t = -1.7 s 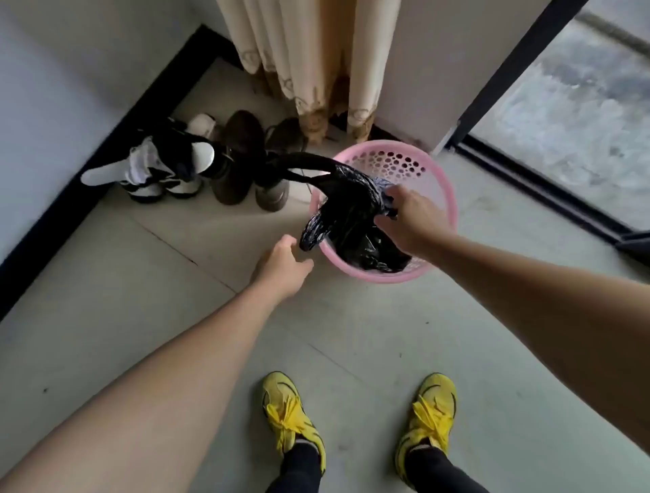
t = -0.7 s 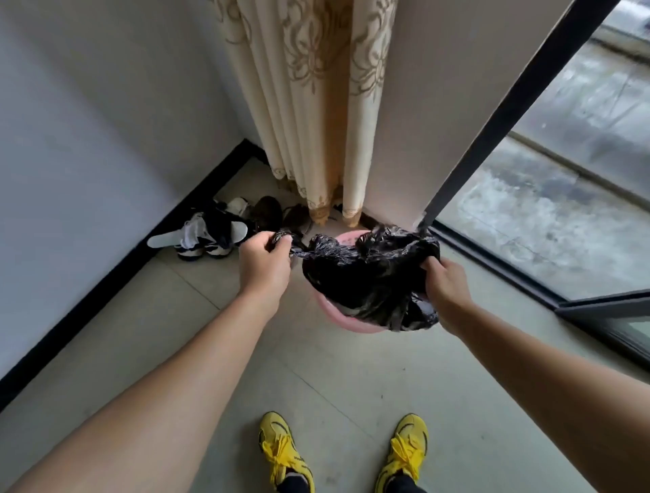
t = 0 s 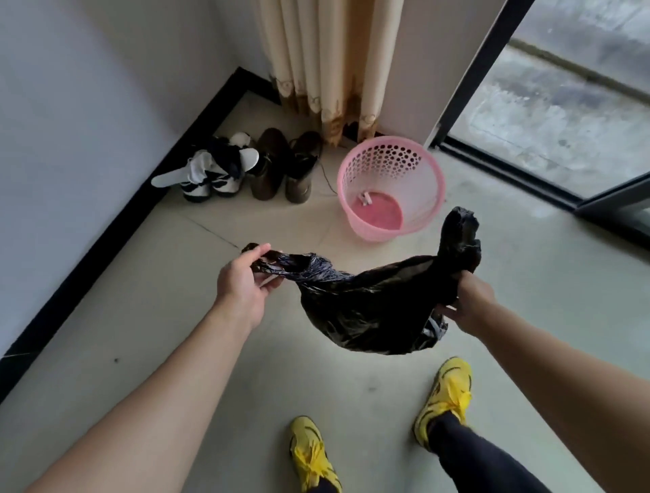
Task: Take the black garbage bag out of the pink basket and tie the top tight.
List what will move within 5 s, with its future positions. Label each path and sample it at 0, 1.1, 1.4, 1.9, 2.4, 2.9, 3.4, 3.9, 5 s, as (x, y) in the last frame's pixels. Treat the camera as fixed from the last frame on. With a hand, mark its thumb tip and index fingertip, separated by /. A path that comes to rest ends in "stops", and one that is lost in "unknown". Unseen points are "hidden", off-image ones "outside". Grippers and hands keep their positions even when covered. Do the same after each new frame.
black garbage bag: (376, 305) (384, 336) (379, 320) (373, 328) (368, 333) (364, 330) (365, 332) stops
left hand: (264, 252)/(273, 247) (350, 311)/(351, 312) (342, 294)/(348, 291) (344, 293)/(344, 300) (343, 300)/(338, 302) (344, 283)/(351, 305) (351, 291)/(348, 301) (366, 311)/(365, 311) (351, 290)/(351, 289)
right hand: (447, 278)/(442, 277) (423, 305)/(419, 309) (414, 286)/(405, 290) (375, 294)/(372, 290) (379, 291)/(375, 292) (388, 276)/(387, 289) (377, 287)/(377, 281) (387, 274)/(376, 274) (383, 282)/(369, 289)

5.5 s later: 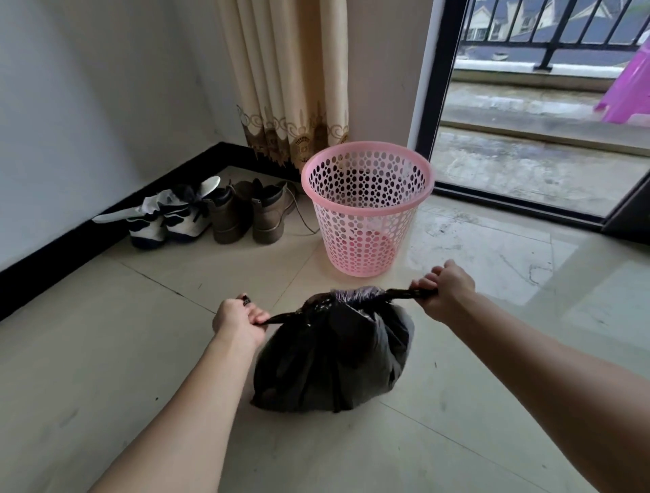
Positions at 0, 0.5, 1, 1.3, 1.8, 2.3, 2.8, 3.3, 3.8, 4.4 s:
black garbage bag: (333, 354) (335, 353) (340, 368) (340, 371) (346, 383) (349, 389) (354, 374) (346, 379) (344, 374) (348, 378)
left hand: (245, 316)/(247, 298) (257, 306)/(256, 295) (314, 325)/(304, 340) (309, 305)/(306, 314) (336, 250)/(345, 247) (304, 287)/(302, 286) (357, 332)/(355, 310) (331, 332)/(340, 333) (340, 331)/(342, 334) (362, 312)/(363, 313)
right hand: (448, 263)/(442, 273) (398, 279)/(397, 295) (366, 257)/(351, 285) (351, 295)/(363, 310) (327, 311)/(350, 317) (339, 307)/(361, 329) (362, 292)/(361, 306) (364, 324)/(364, 320) (370, 305)/(372, 304) (407, 275)/(404, 287)

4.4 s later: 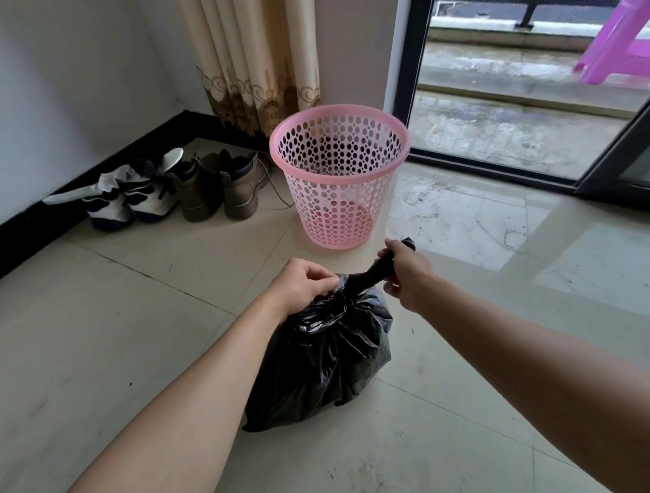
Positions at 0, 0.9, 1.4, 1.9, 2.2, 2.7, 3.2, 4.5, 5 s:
black garbage bag: (325, 351) (324, 361) (334, 364) (323, 365) (324, 367) (327, 369) (312, 364) (336, 376) (332, 371)
left hand: (338, 284)/(339, 285) (327, 296)/(321, 302) (329, 292)/(331, 284) (327, 287)/(331, 293) (323, 268)/(337, 278) (333, 292)/(333, 293) (310, 290)/(310, 288) (341, 315)/(335, 311) (306, 291)/(317, 289)
right hand: (383, 244)/(379, 257) (375, 250)/(377, 264) (377, 241)/(380, 255) (380, 244)/(383, 257) (368, 237)/(369, 255) (338, 260)/(336, 281) (327, 302)/(335, 308) (355, 278)/(343, 296) (346, 286)/(339, 302)

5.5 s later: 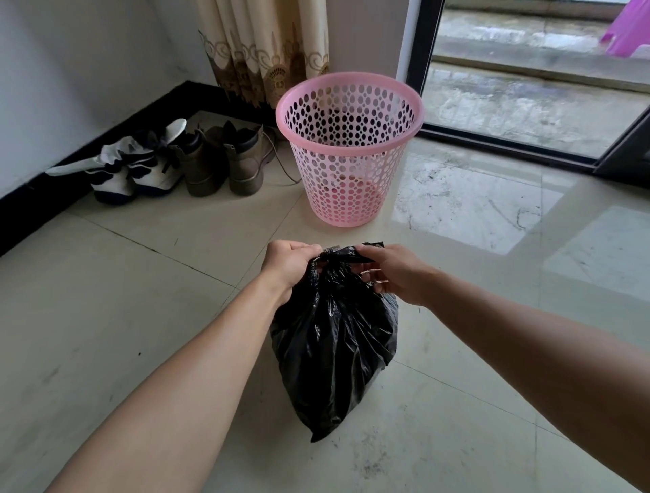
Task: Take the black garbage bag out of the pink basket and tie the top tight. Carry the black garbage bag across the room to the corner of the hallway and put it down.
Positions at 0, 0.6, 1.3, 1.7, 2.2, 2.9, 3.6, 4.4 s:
black garbage bag: (334, 341) (334, 332) (323, 274) hidden hidden hidden hidden hidden
left hand: (323, 250)/(320, 256) (271, 266)/(275, 267) (212, 356)/(219, 366) unknown
right hand: (355, 251)/(348, 261) (376, 222)/(379, 228) (361, 261)/(382, 275) unknown

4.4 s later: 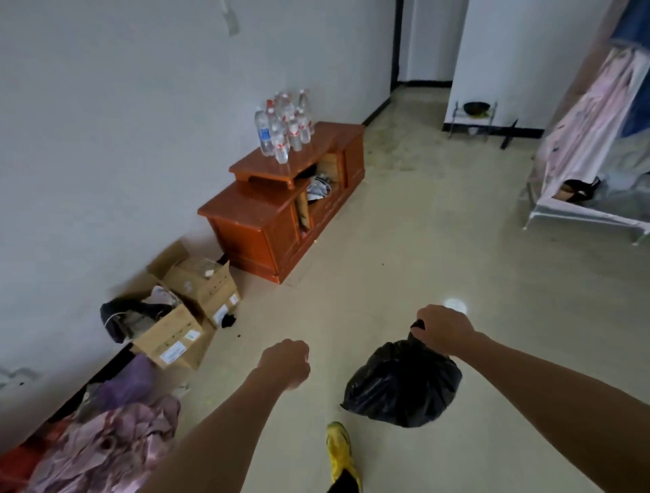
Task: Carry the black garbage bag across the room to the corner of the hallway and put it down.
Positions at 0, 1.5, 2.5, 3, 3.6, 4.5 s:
black garbage bag: (403, 384) (417, 125) (427, 79) (423, 63) (426, 53) (417, 47)
left hand: (302, 359)/(306, 356) (384, 115)/(383, 118) (401, 77)/(400, 80) (408, 61)/(407, 64) (409, 54)/(407, 57) (405, 46)/(404, 49)
right hand: (414, 324)/(426, 330) (427, 114)/(431, 117) (429, 73)/(432, 75) (430, 56)/(432, 59) (427, 49)/(429, 51) (418, 46)/(419, 47)

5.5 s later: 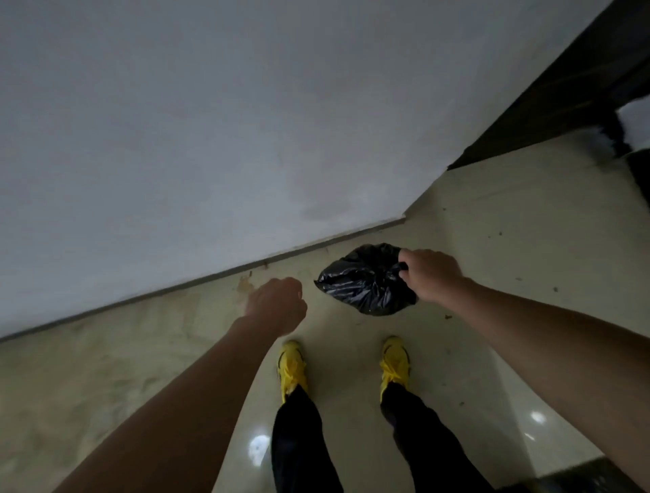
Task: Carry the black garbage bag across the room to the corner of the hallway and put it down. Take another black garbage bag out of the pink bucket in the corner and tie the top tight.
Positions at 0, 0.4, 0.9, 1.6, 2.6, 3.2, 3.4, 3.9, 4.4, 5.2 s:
black garbage bag: (368, 280) (369, 267) (367, 272) (361, 380) hidden hidden hidden hidden hidden hidden
left hand: (302, 296)/(300, 296) (322, 313)/(319, 312) (323, 328)/(321, 327) outside unknown
right hand: (401, 266)/(405, 263) (394, 250)/(396, 245) (386, 268)/(384, 255) (246, 386)/(252, 369) outside unknown

